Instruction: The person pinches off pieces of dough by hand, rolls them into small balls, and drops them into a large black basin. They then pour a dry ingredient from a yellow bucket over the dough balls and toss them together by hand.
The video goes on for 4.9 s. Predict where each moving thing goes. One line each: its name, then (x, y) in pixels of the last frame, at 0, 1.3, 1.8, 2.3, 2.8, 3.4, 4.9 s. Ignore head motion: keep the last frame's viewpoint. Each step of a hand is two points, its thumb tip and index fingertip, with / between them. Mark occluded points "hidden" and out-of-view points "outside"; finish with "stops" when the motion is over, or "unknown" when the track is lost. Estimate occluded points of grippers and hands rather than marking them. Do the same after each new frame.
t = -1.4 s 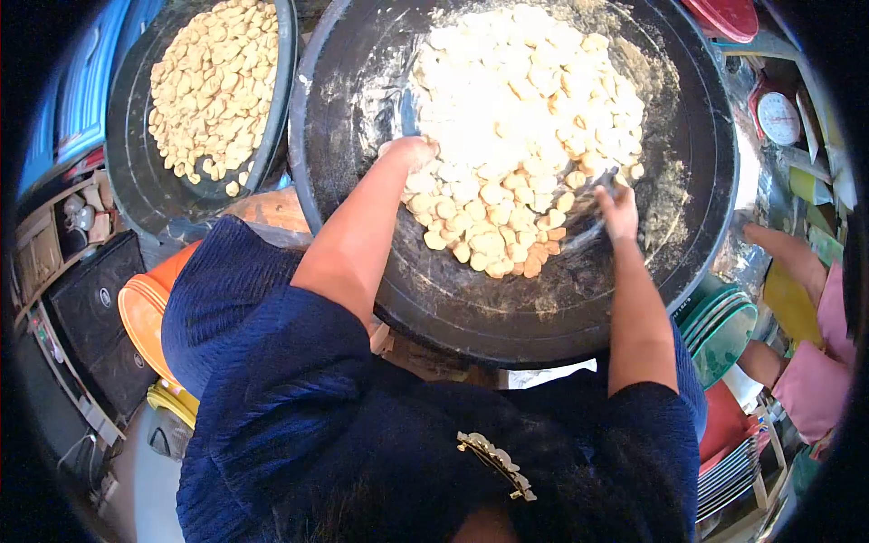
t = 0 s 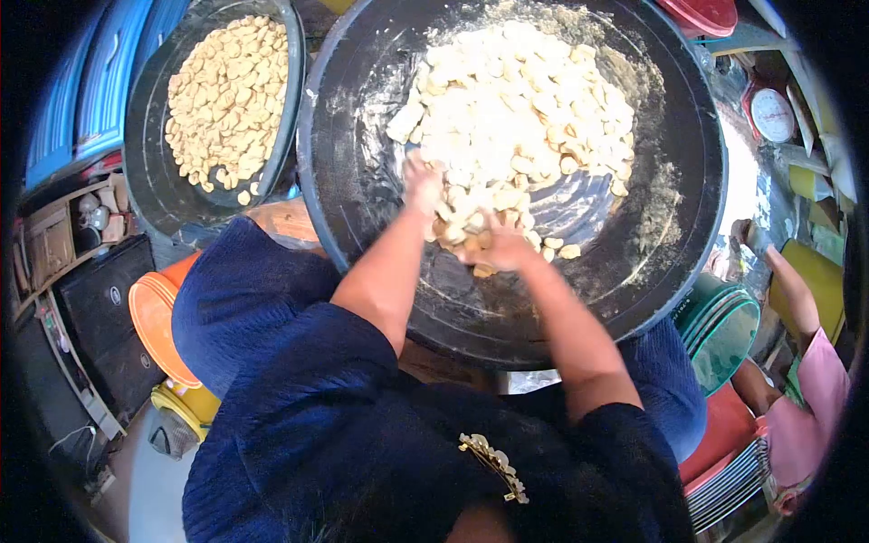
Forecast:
pile of floured dough pieces: (509, 125) (512, 148) (512, 134) (516, 133) (511, 129) (514, 126) (494, 155)
left hand: (440, 156)/(413, 151) (477, 191)/(485, 180) (459, 148)/(457, 135) (426, 161)/(413, 159) (456, 190)/(436, 200) (441, 175)/(447, 180) (405, 158)/(404, 110)
right hand: (474, 229)/(502, 197) (483, 210)/(480, 185) (525, 154)/(531, 139) (466, 214)/(506, 185) (504, 208)/(512, 222) (472, 238)/(478, 205) (446, 129)/(427, 129)

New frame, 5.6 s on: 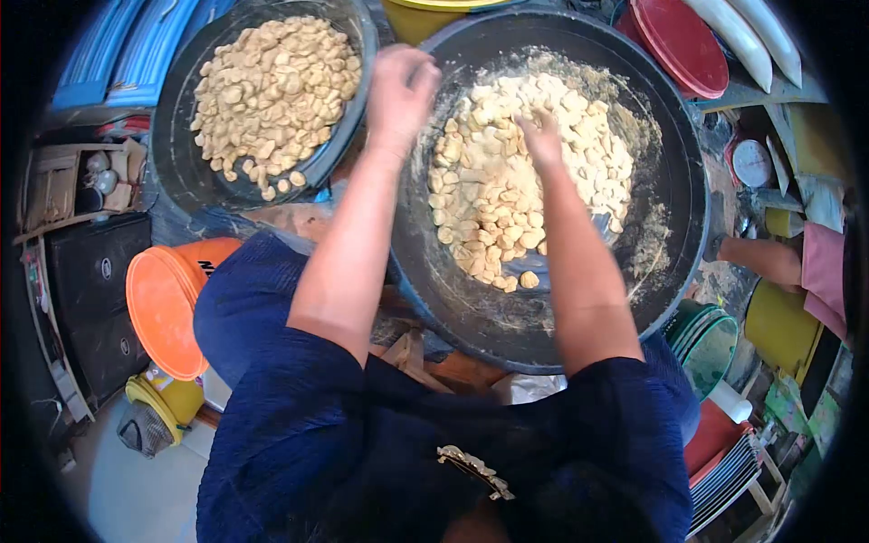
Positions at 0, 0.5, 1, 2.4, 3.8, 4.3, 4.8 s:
pile of floured dough pieces: (527, 170) (552, 164) (568, 158) stops
handful of dough pieces: hidden hidden (496, 280) (436, 148) hidden hidden hidden
clump of stuck dough pieces: hidden hidden hidden hidden (466, 240) (574, 266) (605, 321)
left hand: (436, 68)/(426, 54) (478, 230)/(461, 223) (489, 263)/(485, 252) (437, 146)/(438, 98) (469, 202)/(460, 199) (576, 240)/(597, 218) (627, 286)/(637, 250)
right hand: (515, 110)/(532, 107) (567, 218)/(567, 224) (542, 249)/(546, 259) (446, 108)/(432, 112) (478, 209)/(479, 210) (604, 298)/(605, 252) (619, 335)/(647, 300)

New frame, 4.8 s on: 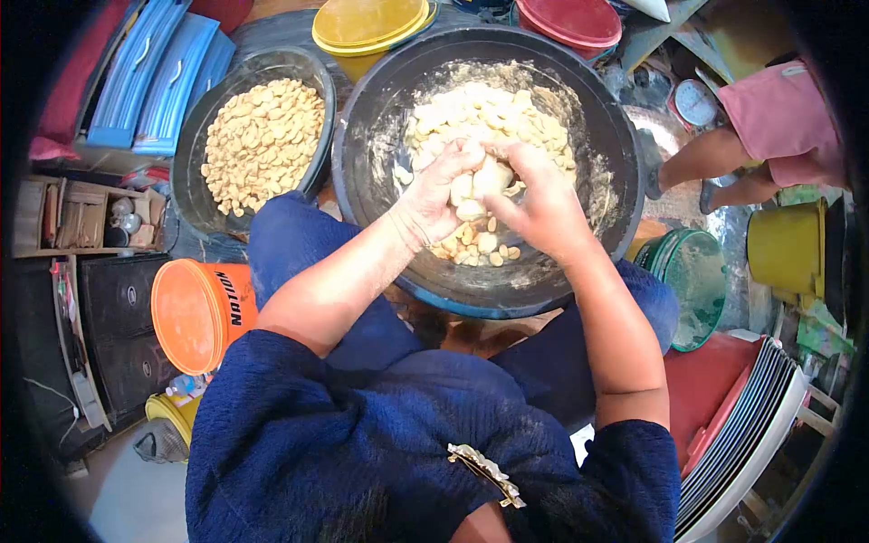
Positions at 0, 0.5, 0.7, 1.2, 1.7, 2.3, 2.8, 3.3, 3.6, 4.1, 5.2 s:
pile of floured dough pieces: (492, 129) (492, 129) (492, 129) (492, 129) (492, 129) (492, 129) (492, 129) (492, 129) (480, 151) (485, 142) (479, 138)
clump of stuck dough pieces: (479, 186) (489, 172) (486, 151) (480, 160) (484, 155) (498, 155) (477, 144) hidden hidden hidden hidden
clump of stuck dough pieces: hidden hidden hidden hidden hidden hidden hidden hidden hidden (418, 203) (435, 132)
left hand: (475, 149)/(495, 138) (493, 125)/(512, 136) (486, 141)/(502, 116) (493, 129)/(513, 130) (491, 115)/(506, 117) (509, 154)/(511, 145) (488, 118)/(495, 113) (469, 135)/(468, 148) (400, 157)/(401, 165) (421, 188)/(423, 194) (434, 104)/(446, 103)
right hand: (491, 189)/(499, 155) (526, 108)/(522, 110) (508, 148)/(499, 140) (528, 117)/(521, 110) (529, 119)/(529, 98) (507, 131)/(511, 133) (501, 145)/(500, 129) (515, 128)/(512, 126) (522, 214)/(542, 223) (426, 146)/(432, 141) (511, 127)/(516, 117)

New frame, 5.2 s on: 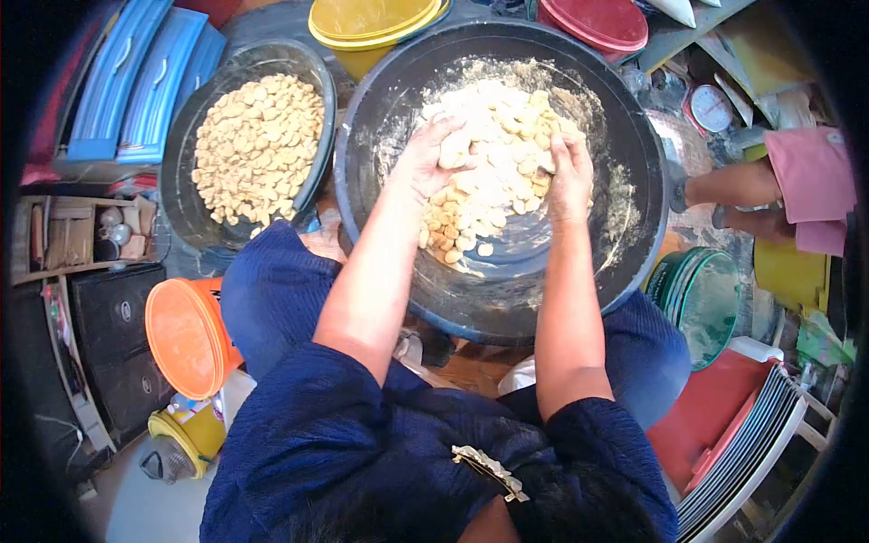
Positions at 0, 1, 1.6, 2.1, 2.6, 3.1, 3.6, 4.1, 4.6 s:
clump of stuck dough pieces: (456, 147) (468, 205) (459, 216) (436, 219) (435, 205) (420, 221) (436, 227) (430, 195) hidden
left hand: (456, 114)/(469, 112) (482, 189)/(477, 176) (465, 215)/(460, 197) (440, 191)/(455, 181) (443, 207)/(434, 178) (421, 229)/(428, 174) (440, 220)/(450, 198) (420, 202)/(426, 160) (418, 181)/(416, 173)
right hand: (543, 144)/(547, 131) (491, 202)/(492, 161) (484, 205)/(474, 193) (472, 195)/(466, 183) (462, 195)/(470, 189) (525, 138)/(510, 139) (502, 161)/(479, 168) (437, 193)/(430, 178) (528, 168)/(527, 168)

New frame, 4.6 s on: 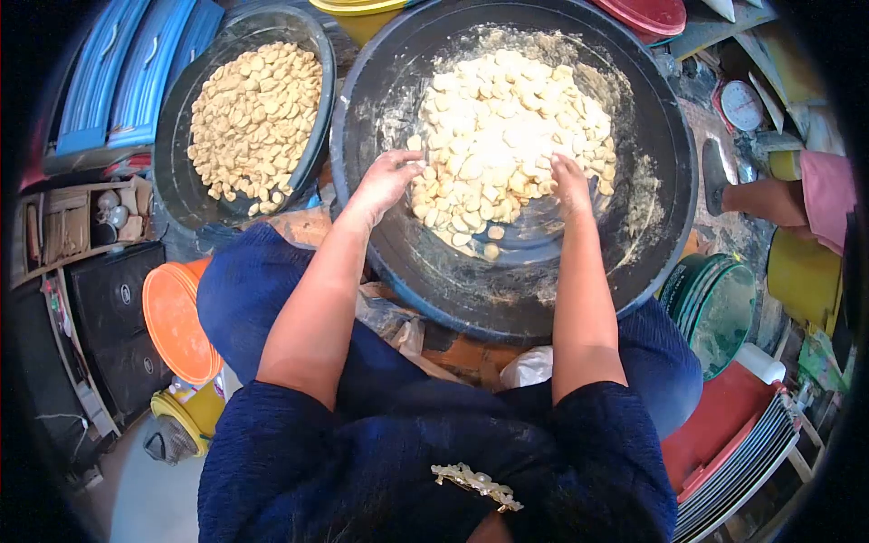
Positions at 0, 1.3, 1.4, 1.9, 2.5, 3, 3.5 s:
clump of stuck dough pieces: hidden (490, 205) (496, 227) (528, 226) (545, 186) (524, 207) (516, 220)
left hand: (423, 162)/(422, 152) (505, 159)/(532, 169) (500, 163)/(538, 174) (542, 168)/(567, 166) (567, 163)/(570, 151) (532, 149)/(563, 175) (531, 138)/(562, 152)
right hand: (549, 152)/(546, 150) (533, 188)/(518, 151) (544, 235)/(534, 179) (643, 177)/(653, 152) (587, 172)/(581, 154) (579, 187)/(574, 141) (624, 142)/(625, 118)

